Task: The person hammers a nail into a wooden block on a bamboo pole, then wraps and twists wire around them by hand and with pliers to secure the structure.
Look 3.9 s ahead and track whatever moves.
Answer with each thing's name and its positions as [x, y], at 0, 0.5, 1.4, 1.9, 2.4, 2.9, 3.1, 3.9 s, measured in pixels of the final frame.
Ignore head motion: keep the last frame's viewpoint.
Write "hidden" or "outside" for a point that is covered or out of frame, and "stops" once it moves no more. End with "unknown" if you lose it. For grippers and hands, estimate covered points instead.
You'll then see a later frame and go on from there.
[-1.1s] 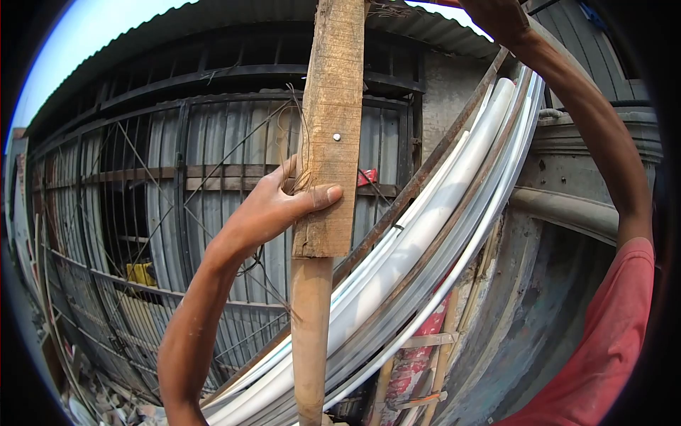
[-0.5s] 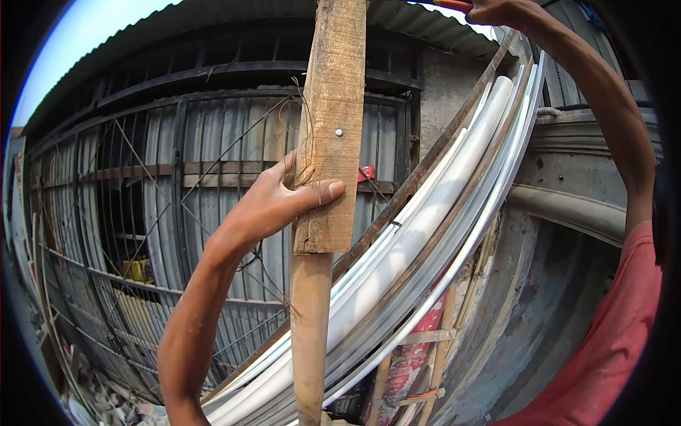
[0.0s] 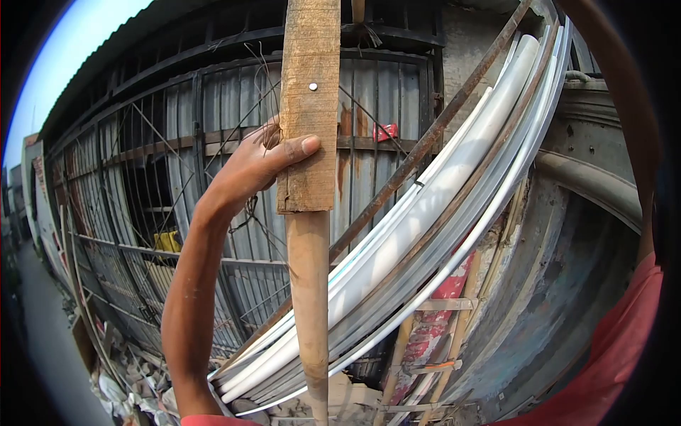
pliers with red and yellow handles: hidden hidden [423, 184] [446, 52] [466, 170] [436, 274] [429, 287] [419, 343]
thin tie wire: [292, 139] [297, 146] [272, 161] [246, 146] [249, 142] [255, 139] [252, 139] [171, 236]

